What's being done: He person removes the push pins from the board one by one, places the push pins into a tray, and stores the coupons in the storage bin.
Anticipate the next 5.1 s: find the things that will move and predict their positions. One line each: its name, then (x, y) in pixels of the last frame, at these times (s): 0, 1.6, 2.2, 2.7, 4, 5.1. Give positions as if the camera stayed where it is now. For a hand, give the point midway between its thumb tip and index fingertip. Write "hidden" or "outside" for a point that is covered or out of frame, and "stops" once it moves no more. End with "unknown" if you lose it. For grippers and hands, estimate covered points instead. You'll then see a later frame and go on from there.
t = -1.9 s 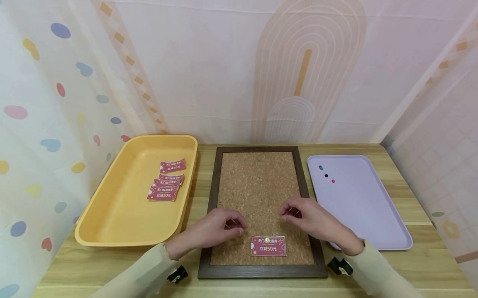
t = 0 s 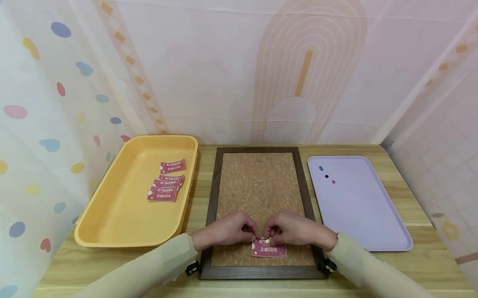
pink coupon: (269, 248) (269, 248) (269, 248) (269, 248) (268, 246) (258, 216)
yellow push pin: (267, 241) (267, 241) (267, 241) (267, 241) (274, 226) (302, 195)
left hand: (246, 238) (245, 238) (244, 238) (244, 238) (245, 236) (232, 210)
right hand: (258, 239) (259, 239) (259, 239) (260, 239) (264, 225) (292, 196)

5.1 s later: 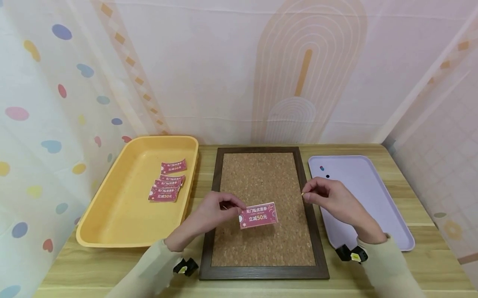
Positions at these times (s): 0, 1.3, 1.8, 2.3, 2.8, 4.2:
pink coupon: (258, 216) (190, 192) (174, 197) (164, 201) (161, 196) hidden
yellow push pin: (302, 195) (342, 183) (344, 180) (343, 181) (341, 182) hidden
left hand: (232, 210) (166, 188) (150, 191) (142, 194) (141, 187) unknown
right hand: (293, 195) (330, 183) stops

